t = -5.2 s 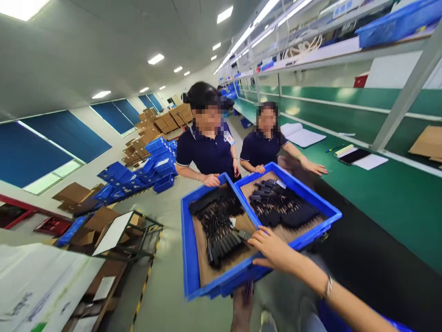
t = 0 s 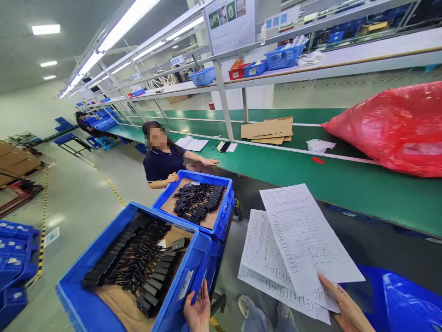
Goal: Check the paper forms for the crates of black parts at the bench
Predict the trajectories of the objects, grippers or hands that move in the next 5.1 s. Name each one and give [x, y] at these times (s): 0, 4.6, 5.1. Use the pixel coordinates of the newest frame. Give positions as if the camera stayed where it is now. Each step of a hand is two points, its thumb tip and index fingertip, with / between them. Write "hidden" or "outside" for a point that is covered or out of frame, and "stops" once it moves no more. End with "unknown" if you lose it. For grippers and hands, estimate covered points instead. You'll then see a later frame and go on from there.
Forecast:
blue crate of black parts: [135, 267] [146, 267] [146, 267]
stack of paper forms: hidden [331, 275] [311, 240]
single paper form: hidden [420, 294] [323, 235]
left hand: [199, 290]/[198, 282] [326, 257]/[319, 251] [295, 218]/[295, 219]

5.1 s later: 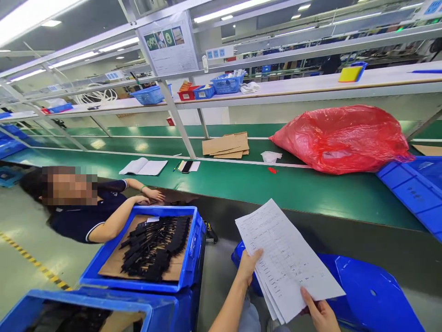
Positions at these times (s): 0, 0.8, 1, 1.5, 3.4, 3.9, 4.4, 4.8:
stack of paper forms: [282, 266] [277, 250] [286, 249] [307, 248] [428, 217] [440, 226] [436, 225] [429, 221]
single paper form: [290, 256] [282, 248] [290, 246] [313, 247] [432, 216] outside [440, 224] [435, 221]
empty blue crate: [418, 189] [418, 189] [418, 189] [418, 189] hidden hidden hidden outside
left hand: [264, 249]/[265, 244] [257, 227]/[264, 223] [265, 225]/[271, 221] [288, 219]/[293, 219] [409, 200]/[395, 198] [418, 209]/[406, 207] [414, 209]/[403, 207] [409, 208]/[397, 207]
right hand: [301, 288]/[299, 288] [304, 237]/[293, 232] [317, 239]/[306, 231] [348, 246]/[333, 237] unknown

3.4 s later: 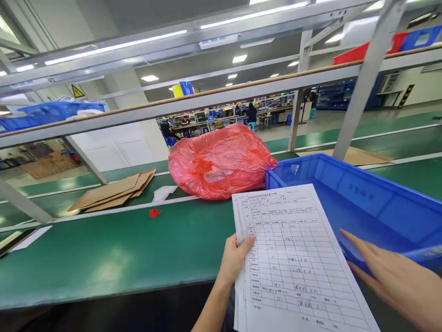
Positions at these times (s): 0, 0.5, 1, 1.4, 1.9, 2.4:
stack of paper forms: [290, 263] [306, 282] [305, 278] [297, 270] [293, 265] [298, 262]
single paper form: [294, 260] [310, 281] [308, 275] [303, 269] [304, 264] [315, 260]
left hand: [257, 237]/[258, 233] [268, 254]/[270, 247] [268, 252]/[272, 246] [264, 251]/[268, 247] [260, 243]/[268, 246] [264, 237]/[273, 245]

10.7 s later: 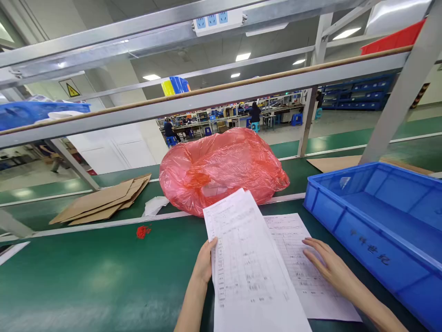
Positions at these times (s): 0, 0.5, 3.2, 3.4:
stack of paper forms: [249, 266] [307, 279] [297, 273] [297, 273]
left hand: [220, 236]/[223, 235] [245, 254]/[242, 247] unknown
right hand: [304, 253]/[299, 245] [316, 256]/[309, 252] [319, 249]/[327, 247] [314, 248]/[317, 248]

